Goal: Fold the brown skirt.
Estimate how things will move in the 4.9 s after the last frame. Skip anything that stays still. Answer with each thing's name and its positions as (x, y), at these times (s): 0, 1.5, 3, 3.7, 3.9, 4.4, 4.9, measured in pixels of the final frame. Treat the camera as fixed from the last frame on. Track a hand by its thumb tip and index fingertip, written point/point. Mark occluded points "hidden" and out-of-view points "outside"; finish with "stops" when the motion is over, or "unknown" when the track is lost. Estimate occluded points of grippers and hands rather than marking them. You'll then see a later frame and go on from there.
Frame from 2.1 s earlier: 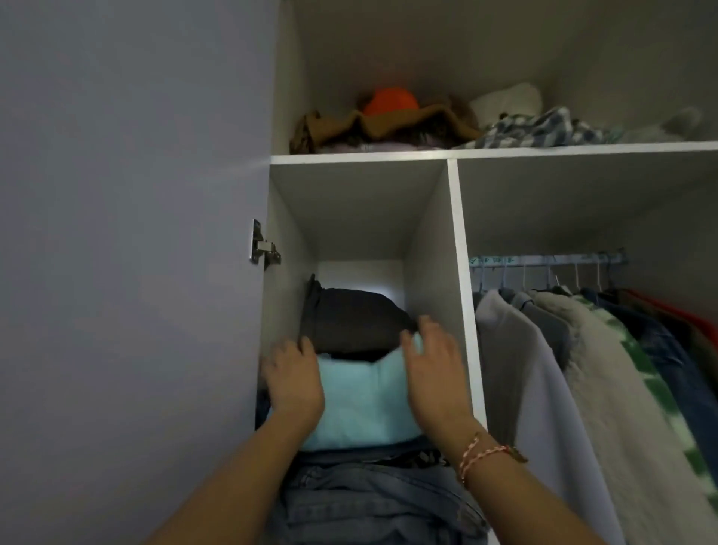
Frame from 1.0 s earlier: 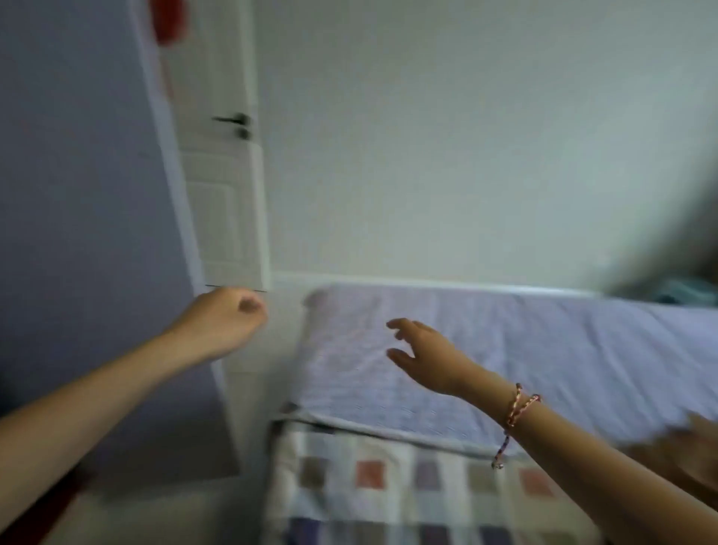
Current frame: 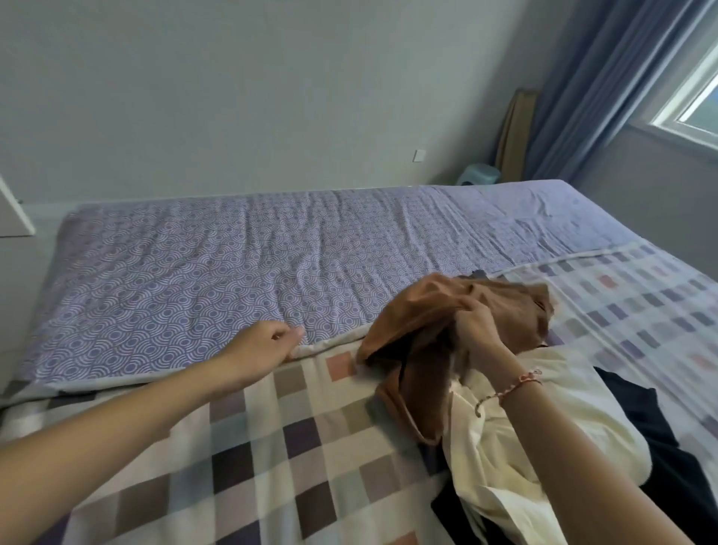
brown skirt: (449, 334) (198, 505) (57, 437) outside outside (23, 399) outside
left hand: (310, 325)/(299, 348) (120, 468)/(111, 465) (107, 346)/(134, 319) outside outside outside outside
right hand: (461, 320)/(441, 302) (174, 372)/(162, 305) (136, 311)/(114, 303) (161, 89)/(146, 92) (226, 164)/(198, 171) (101, 154)/(174, 193) (17, 184)/outside

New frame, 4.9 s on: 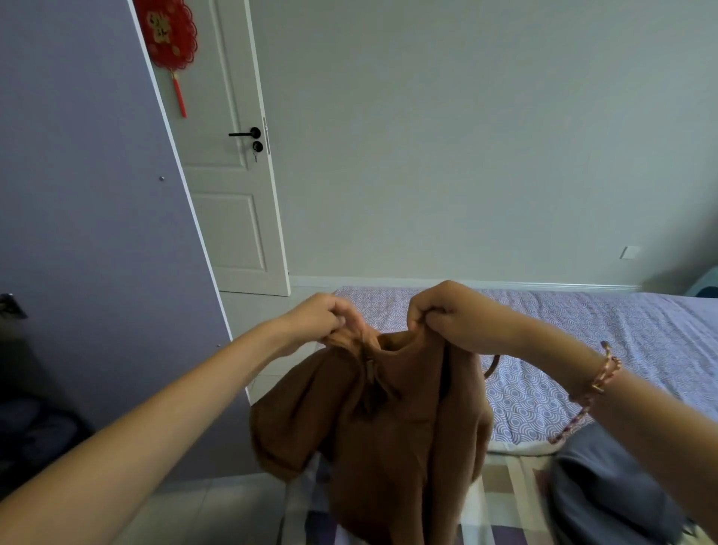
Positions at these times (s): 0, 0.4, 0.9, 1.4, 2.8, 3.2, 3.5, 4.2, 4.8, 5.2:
brown skirt: (387, 433) (421, 441) (402, 449) (384, 417) (411, 320) (417, 385) (395, 362) (412, 351) (416, 354) (394, 357)
left hand: (335, 325)/(362, 328) (398, 376)/(417, 378) (350, 337)/(360, 349) (334, 310)/(338, 319) (318, 238)/(310, 245) (269, 258)/(305, 263) (380, 251)/(372, 263) (402, 260)/(362, 306) (342, 296)/(392, 305) (372, 279)/(428, 289)
right hand: (431, 313)/(413, 330) (443, 304)/(430, 315) (473, 429)/(471, 431) (512, 365)/(518, 371) (532, 245)/(541, 246) (567, 289)/(531, 300) (453, 284)/(442, 276) (413, 281)/(412, 280) (431, 288)/(430, 286) (434, 303)/(427, 298)

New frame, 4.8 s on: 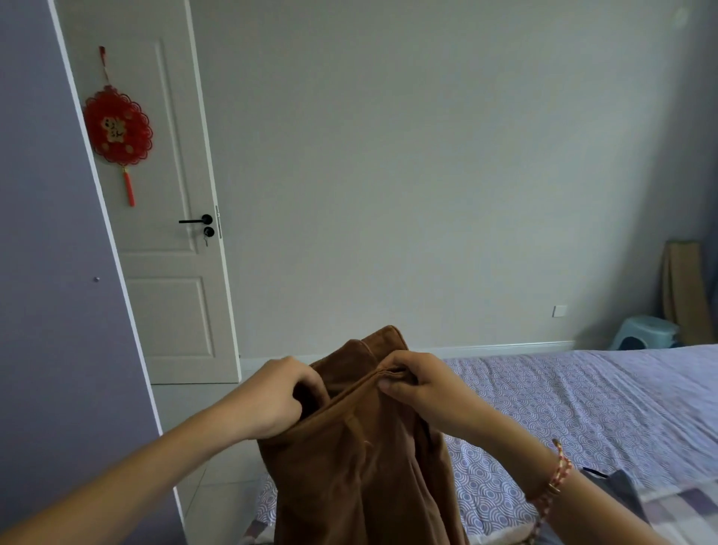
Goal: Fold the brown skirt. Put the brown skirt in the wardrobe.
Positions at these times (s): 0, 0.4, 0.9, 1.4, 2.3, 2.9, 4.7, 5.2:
brown skirt: (365, 455) (342, 461) (385, 474) (343, 464) outside outside outside hidden
left hand: (286, 397)/(338, 402) (315, 377)/(372, 382) (321, 421)/(320, 398) (288, 367)/(287, 383) outside outside outside unknown
right hand: (374, 381)/(372, 380) (378, 396)/(372, 390) (380, 379)/(372, 378) (399, 349)/(372, 325) outside outside (257, 520)/(278, 542) unknown

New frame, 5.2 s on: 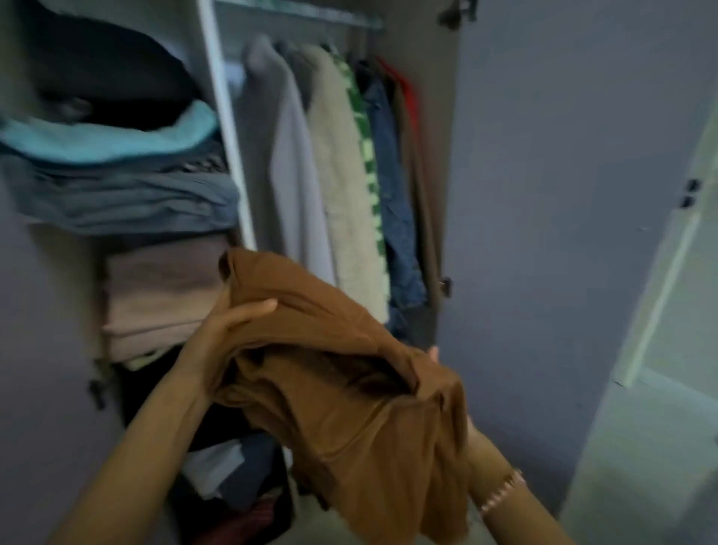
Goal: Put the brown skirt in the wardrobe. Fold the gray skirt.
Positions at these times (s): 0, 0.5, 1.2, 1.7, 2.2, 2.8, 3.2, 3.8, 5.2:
brown skirt: (409, 409) (170, 261) (122, 126) (110, 110) hidden hidden hidden hidden hidden

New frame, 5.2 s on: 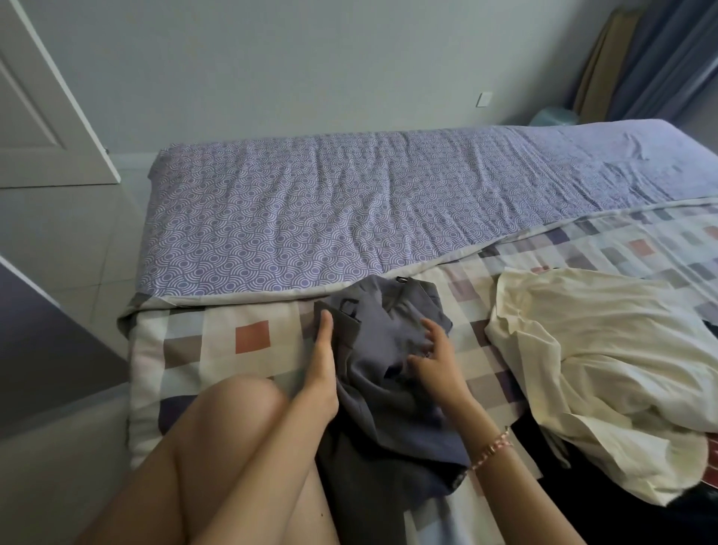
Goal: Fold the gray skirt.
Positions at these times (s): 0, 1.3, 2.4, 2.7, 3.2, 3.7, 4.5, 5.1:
gray skirt: (387, 393) (373, 388) (396, 424) (428, 378) (423, 253) (445, 101) (349, 179) (324, 172)
left hand: (332, 307)/(355, 319) (327, 320)/(348, 309) (383, 416)/(383, 405) (411, 413)/(402, 355) (306, 118)/(273, 114) outside outside outside
right hand: (408, 357)/(416, 323) (379, 318)/(369, 267) (392, 305)/(390, 338) (487, 258)/(469, 253) (671, 92)/(658, 47) outside/(661, 92) (500, 224)/(541, 184) (529, 70)/(564, 129)

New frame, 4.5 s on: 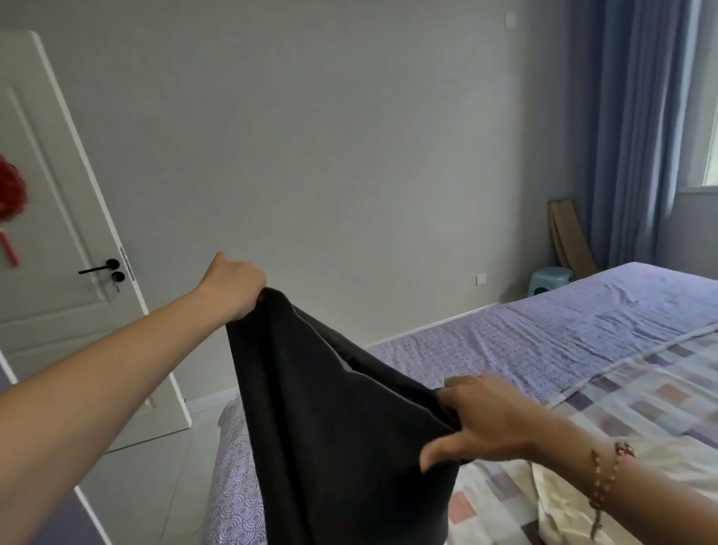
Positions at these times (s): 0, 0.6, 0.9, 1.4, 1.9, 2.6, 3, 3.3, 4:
gray skirt: (342, 438) (328, 434) (334, 432) (351, 367) (382, 512) (384, 486) (389, 486) (388, 491) (332, 489)
left hand: (242, 278)/(244, 294) (205, 295)/(205, 312) (209, 309)/(205, 321) (228, 263)/(229, 262) outside (314, 474)/(298, 488) (293, 496)/(284, 485) (398, 489)/(393, 472) (279, 476)/(306, 492)
right hand: (418, 461)/(454, 415) (413, 368)/(446, 389) (414, 371)/(422, 371) (438, 254)/(453, 256) outside (442, 462)/(464, 476) (482, 466)/(495, 477) (475, 483)/(494, 494) (308, 478)/(314, 474)

